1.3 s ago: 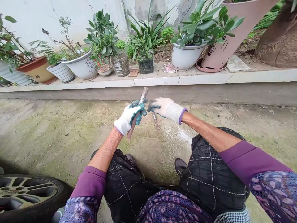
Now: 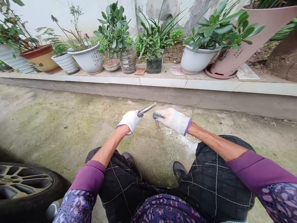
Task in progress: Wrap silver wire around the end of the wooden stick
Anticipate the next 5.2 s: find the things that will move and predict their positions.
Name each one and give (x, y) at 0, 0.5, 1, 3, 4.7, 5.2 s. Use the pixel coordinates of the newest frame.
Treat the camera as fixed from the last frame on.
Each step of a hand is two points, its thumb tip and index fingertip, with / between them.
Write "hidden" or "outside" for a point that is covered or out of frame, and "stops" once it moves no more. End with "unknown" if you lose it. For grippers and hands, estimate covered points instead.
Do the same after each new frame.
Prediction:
wooden stick with wire-wrapped end: (141, 113) (145, 114) (149, 123) hidden (145, 130) (141, 118)
short stick spool of silver wire: (157, 124) (157, 124) (157, 124) (157, 124) (149, 136) (147, 133)
left hand: (143, 118)/(141, 118) (148, 117)/(147, 119) (150, 127)/(149, 125) unknown
right hand: (157, 119)/(156, 121) (155, 116)/(153, 120) (164, 109)/(162, 111) (149, 120)/(148, 124) (162, 120)/(161, 121) (155, 126)/(154, 129)

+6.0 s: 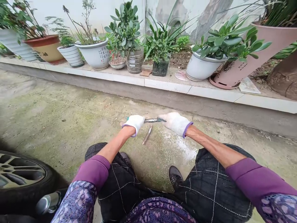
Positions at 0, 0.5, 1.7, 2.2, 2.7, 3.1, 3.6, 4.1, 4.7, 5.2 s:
wooden stick with wire-wrapped end: (146, 121) (145, 115) (142, 112) (137, 112) (152, 124) (143, 116) (145, 123) (149, 122) stops
short stick spool of silver wire: (148, 135) (150, 135) (150, 135) (150, 135) (154, 132) (149, 137) (148, 139) (145, 140) (143, 144) (143, 142)
left hand: (141, 121)/(142, 122) (148, 120)/(147, 121) (144, 101)/(154, 111) (143, 114)/(142, 115) (155, 130)/(155, 128) (146, 111)/(149, 118) (152, 127)/(151, 124) (156, 126)/(159, 120) (154, 126)/(157, 121) (155, 127)/(156, 123)
right hand: (162, 121)/(160, 123) (157, 121)/(155, 124) (153, 126)/(150, 128) (162, 124)/(158, 127) (160, 119)/(157, 123) (154, 123)/(151, 126) (160, 130)/(158, 134) (157, 128)/(153, 124) (148, 121)/(156, 123) (152, 117)/(157, 123)

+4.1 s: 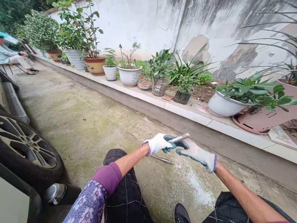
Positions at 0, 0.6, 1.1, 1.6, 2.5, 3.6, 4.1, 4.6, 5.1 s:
wooden stick with wire-wrapped end: (169, 142) (168, 142) (169, 143) (170, 144) (171, 143) (163, 150) (161, 138) (164, 142) (161, 135)
short stick spool of silver wire: (161, 159) (161, 162) (161, 160) (163, 160) hidden (171, 160) (168, 153) stops
left hand: (176, 148)/(179, 143) (174, 148)/(176, 143) (175, 149)/(175, 146) (176, 143)/(176, 144) (173, 146)/(174, 144) (167, 157)/(169, 155) (164, 141)/(163, 142) (168, 144)/(167, 145) (164, 139)/(164, 132)
right hand: (176, 151)/(171, 145) (170, 141)/(176, 145) (175, 138)/(178, 145) (177, 138)/(179, 143) (174, 141)/(175, 146) (173, 156)/(168, 158) (176, 150)/(172, 151) (176, 147)/(171, 148) (174, 149)/(170, 151)

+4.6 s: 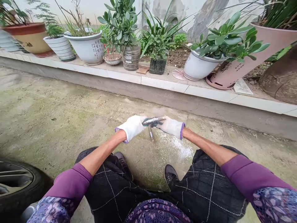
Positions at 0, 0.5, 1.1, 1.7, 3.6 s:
wooden stick with wire-wrapped end: (143, 123) (139, 116) (147, 124) (144, 129) (143, 120)
short stick spool of silver wire: (151, 131) (149, 132) (153, 134) hidden (164, 138)
left hand: (147, 124)/(147, 125) (143, 120)/(142, 112) (148, 125)/(147, 125) (146, 129)/(146, 129) (147, 122)/(147, 120)
right hand: (155, 124)/(152, 127) (153, 128)/(151, 130) (160, 120)/(156, 122) (159, 121)/(157, 122) (160, 128)/(158, 130)

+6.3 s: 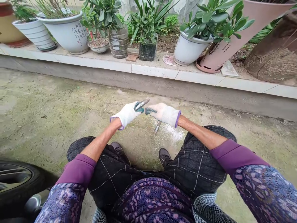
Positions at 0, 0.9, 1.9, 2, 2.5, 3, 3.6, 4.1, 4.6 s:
wooden stick with wire-wrapped end: (133, 110) (133, 112) (132, 113) (133, 113) (127, 111) (131, 109) (134, 114) (131, 112) (131, 103)
short stick spool of silver wire: (158, 127) (160, 128) (161, 129) (161, 129) (161, 131) (162, 132) (162, 135) (161, 135) (163, 144)
left hand: (142, 111)/(141, 108) (135, 111)/(136, 111) (138, 114)/(140, 112) (140, 114)/(141, 112) (134, 109)/(135, 109) (140, 108)/(139, 108) (140, 114)/(142, 112) (134, 111)/(136, 112) (140, 89)/(146, 92)
right hand: (149, 112)/(146, 114) (151, 111)/(150, 113) (151, 106)/(150, 108) (151, 105)/(149, 108) (149, 112)/(148, 115) (148, 111)/(146, 114) (152, 105)/(149, 109) (147, 113)/(147, 116) (150, 98)/(146, 101)

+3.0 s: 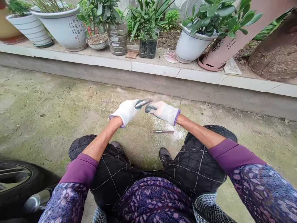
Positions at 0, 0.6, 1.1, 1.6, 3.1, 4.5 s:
wooden stick with wire-wrapped end: (131, 108) (134, 113) (131, 112) (132, 102) (153, 90) (148, 90)
short stick spool of silver wire: (163, 132) (163, 135) (161, 135) (164, 145) (159, 142) (153, 145)
left hand: (140, 107)/(140, 107) (141, 113)/(142, 111) (134, 110)/(136, 111) (141, 88)/(146, 90) (137, 85)/(138, 85) (146, 85)/(144, 89)
right hand: (149, 110)/(147, 114) (153, 105)/(150, 108) (148, 113)/(147, 115) (150, 97)/(147, 100) (154, 97)/(149, 96) (150, 96)/(150, 93)

